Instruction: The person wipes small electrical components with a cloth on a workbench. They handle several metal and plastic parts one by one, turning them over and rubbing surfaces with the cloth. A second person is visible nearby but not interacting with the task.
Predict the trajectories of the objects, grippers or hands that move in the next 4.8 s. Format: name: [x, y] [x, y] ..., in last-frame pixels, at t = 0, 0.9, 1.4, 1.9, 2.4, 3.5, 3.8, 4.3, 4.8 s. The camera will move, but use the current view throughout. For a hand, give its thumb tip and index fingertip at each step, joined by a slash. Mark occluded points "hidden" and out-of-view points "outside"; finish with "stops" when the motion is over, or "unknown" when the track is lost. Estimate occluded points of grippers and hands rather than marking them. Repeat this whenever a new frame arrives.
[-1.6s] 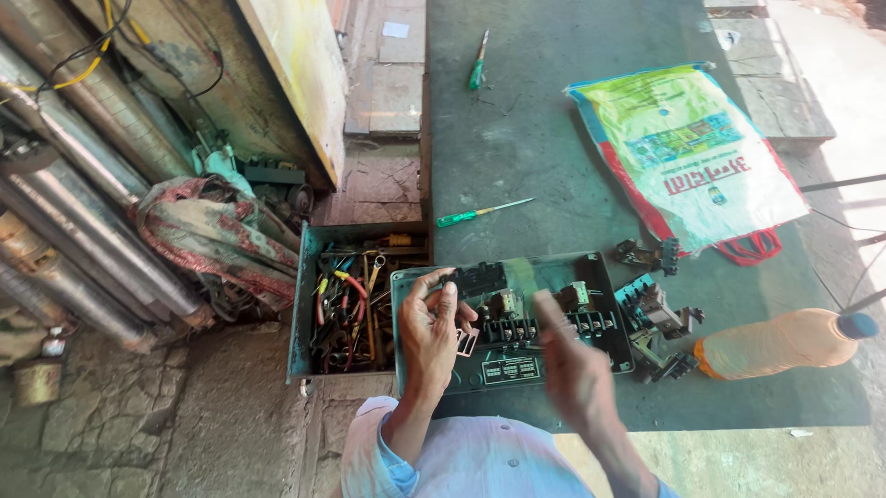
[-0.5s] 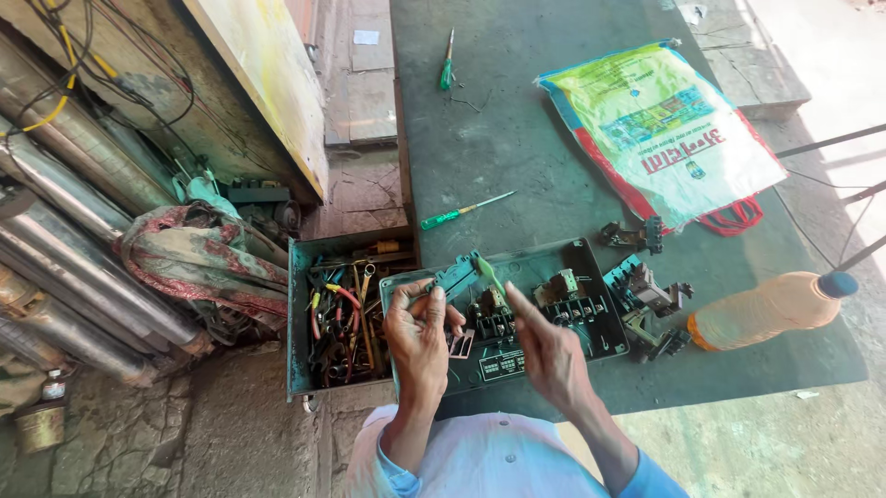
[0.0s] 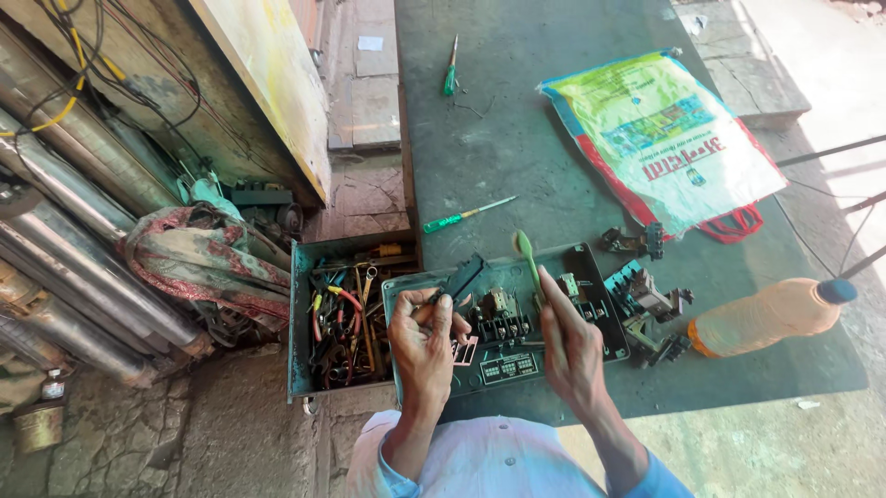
green toothbrush: [532, 270] [547, 289] [520, 308] [500, 344] [526, 349] [510, 334] [507, 344] [496, 352] [536, 332]
black ribbed plastic cover: [461, 279] [483, 304] [486, 307] [491, 314] [482, 294] [460, 274] [474, 278] [481, 275] [481, 280]
small slotted plate: [464, 346] hidden hidden hidden [474, 351] [461, 328] [474, 329] [483, 322] [483, 331]
left hand: [448, 297]/[443, 298] [464, 311]/[467, 299] [468, 313]/[473, 295] [476, 313]/[486, 296] [456, 296]/[465, 287] [437, 282]/[445, 270] [453, 286]/[459, 274] stops
right hand: [546, 310]/[543, 273] [557, 346]/[558, 303] [541, 360]/[538, 319] [527, 392]/[522, 347] [538, 384]/[531, 341] [532, 369]/[523, 336] [529, 373]/[523, 341] [526, 379]/[518, 351] [551, 362]/[548, 340]

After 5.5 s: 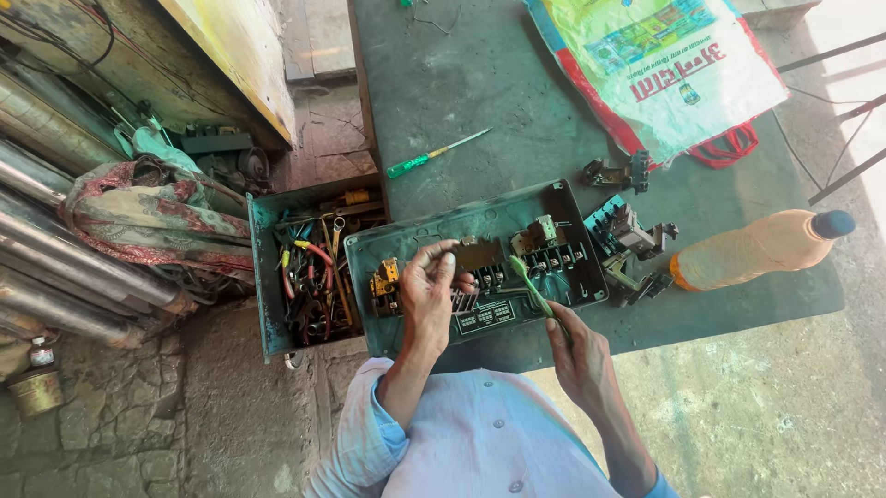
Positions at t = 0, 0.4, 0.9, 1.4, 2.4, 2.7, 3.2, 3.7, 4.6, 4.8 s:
green toothbrush: [536, 295] [549, 297] [533, 308] [542, 314] [544, 293] [619, 296] [643, 317] [619, 305] [613, 319] [613, 319]
black ribbed plastic cover: [475, 257] [496, 292] [482, 305] [476, 302] [531, 307] [599, 306] [626, 323] [596, 314] [585, 318] [585, 318]
small slotted plate: [464, 300] hidden hidden hidden [494, 309] [522, 304] [514, 303] [506, 302] hidden hidden
left hand: [450, 256]/[456, 246] [484, 291]/[490, 281] [477, 320]/[482, 300] [471, 311]/[469, 302] [518, 301]/[516, 293] [552, 305]/[547, 286] [572, 304]/[570, 286] [531, 296]/[527, 280] [435, 330]/[433, 331] [422, 335]/[418, 331]
right hand: [551, 321]/[548, 302] [562, 323]/[559, 307] [553, 333]/[548, 312] [558, 334]/[554, 313] [545, 318]/[552, 313] [609, 322]/[609, 322] [641, 335]/[652, 343] [610, 319]/[631, 308] [488, 334]/[488, 319] [455, 328]/[456, 313]

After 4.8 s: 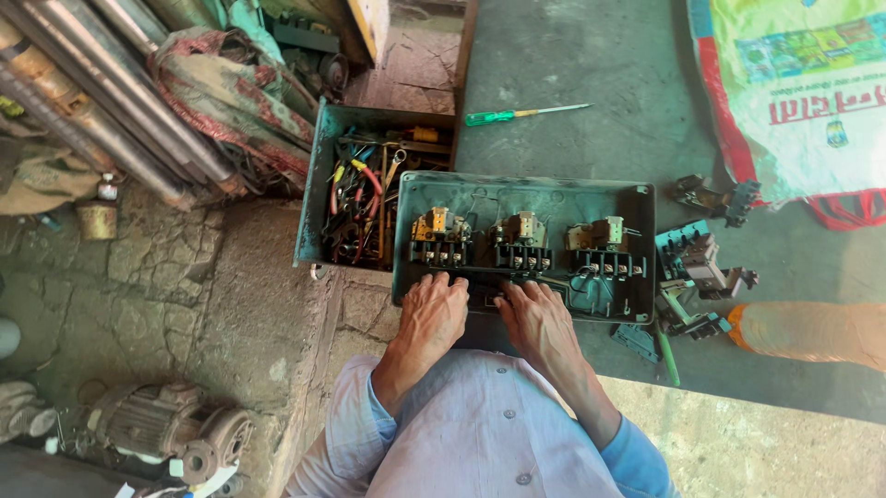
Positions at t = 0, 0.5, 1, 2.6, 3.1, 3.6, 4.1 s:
black ribbed plastic cover: [479, 296] [504, 297] [638, 326] hidden hidden hidden hidden
red and beige patterned cloth: [233, 104] [233, 104] [233, 104] [233, 104] [226, 106] [200, 35] [614, 81]
left hand: [461, 295]/[458, 289] [483, 303]/[488, 289] [529, 305]/[532, 290] [294, 174]/[293, 169] [229, 87]/[210, 82] outside [416, 122]/[429, 83]
right hand: [498, 300]/[504, 285] [521, 314]/[523, 299] [661, 333]/[672, 325] [536, 267]/[545, 251] unknown

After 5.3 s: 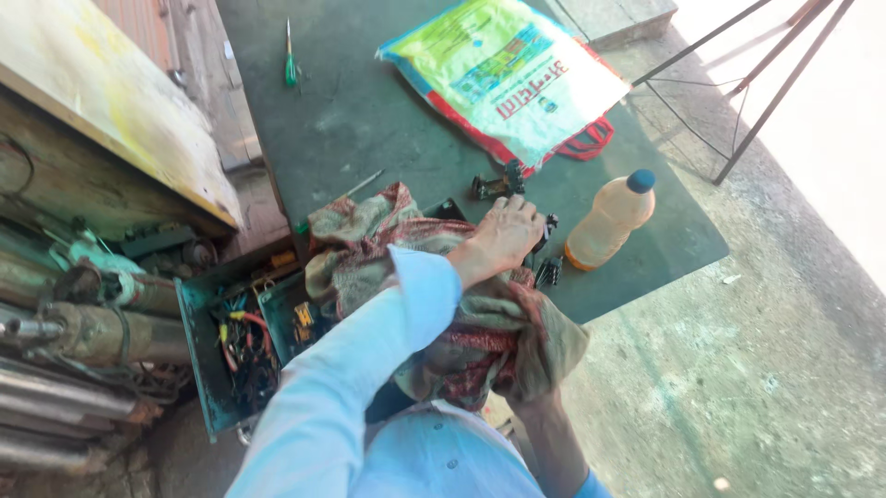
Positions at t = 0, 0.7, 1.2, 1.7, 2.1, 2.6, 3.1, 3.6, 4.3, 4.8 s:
red and beige patterned cloth: [450, 304] [402, 325] [320, 289] [283, 304] [293, 321] [292, 329] [333, 309] [355, 315] [246, 337] [281, 330]
black contact block with metal pins: [533, 228] [438, 231] [402, 279] [367, 327] [338, 366] [363, 362] [347, 366] [329, 370] hidden hidden
left hand: [531, 239]/[535, 228] [438, 259]/[420, 231] [350, 349]/[330, 325] [336, 364]/[318, 330] [340, 366]/[320, 354] [359, 367]/[341, 351] [348, 385]/[334, 364] [324, 380]/[311, 361] [345, 384]/[329, 373] [364, 389]/[345, 350]
right hand: [517, 335]/[519, 306] [467, 349]/[480, 308] [376, 312]/[375, 317] [343, 326]/[334, 319] [365, 307]/[346, 302] [394, 303]/[378, 279] [418, 311]/[401, 311] [457, 300]/[441, 282] [342, 417]/[334, 393] [344, 418]/[351, 388]

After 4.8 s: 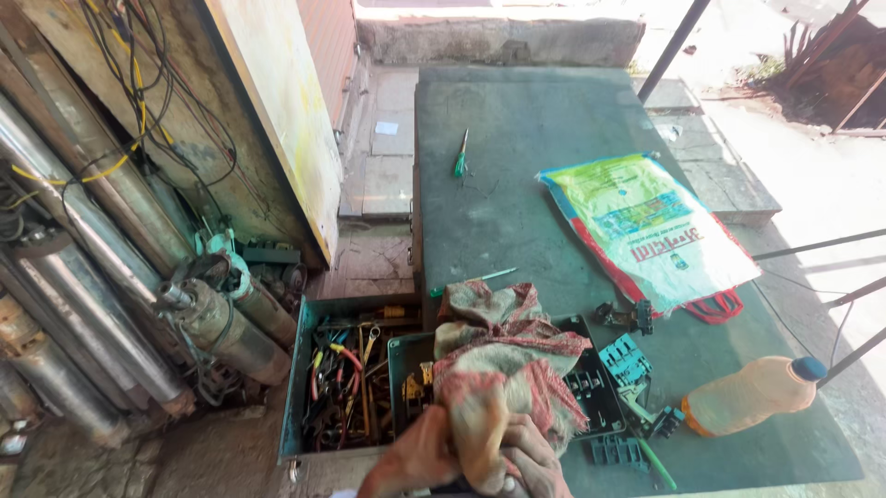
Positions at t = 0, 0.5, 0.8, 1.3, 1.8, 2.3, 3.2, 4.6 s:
red and beige patterned cloth: [501, 373] [503, 370] [533, 377] [505, 365] [508, 361] [510, 365] [511, 366] [528, 386]
black contact block with metal pins: hidden hidden [471, 428] [451, 394] [471, 403] [460, 389] [480, 405] [457, 352]
left hand: [469, 454]/[459, 406] [473, 429]/[459, 387] [468, 446]/[469, 397] [467, 423]/[474, 397] [478, 429]/[481, 403] [472, 416]/[481, 392] [490, 427]/[495, 400] [467, 370]/[477, 354]
right hand: [480, 479]/[485, 449] [482, 458]/[492, 456] [600, 385]/[574, 361] [481, 441]/[477, 409] [486, 470]/[476, 456] [500, 458]/[507, 401] [494, 459]/[484, 434] [573, 396]/[559, 380]

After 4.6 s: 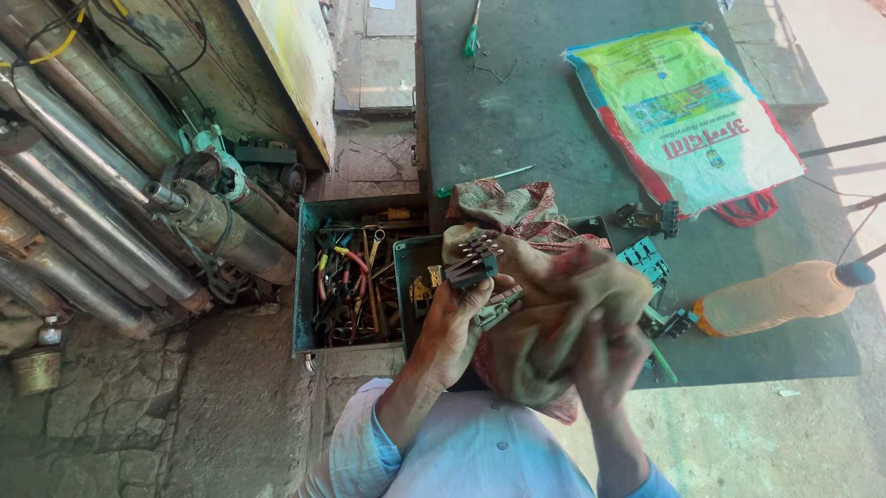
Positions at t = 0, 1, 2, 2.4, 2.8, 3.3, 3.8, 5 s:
red and beige patterned cloth: [547, 297] [531, 283] [526, 299] [535, 294] [519, 290] [524, 286] [531, 298] [522, 286]
black contact block with metal pins: [472, 263] [483, 291] [474, 303] [471, 313] [476, 320] [467, 310] [460, 314] hidden
left hand: [484, 281]/[493, 265] [488, 314]/[496, 300] [482, 322]/[491, 309] [485, 332]/[482, 307] [481, 329]/[468, 310] [472, 317]/[466, 304] [468, 320]/[459, 305] [463, 362]/[470, 334]
right hand: [595, 306]/[580, 291] [513, 343]/[509, 339] [523, 350]/[515, 351] [580, 307]/[550, 290] [536, 331]/[506, 318] [520, 356]/[503, 330] [590, 332]/[570, 307] [540, 366]/[522, 333]

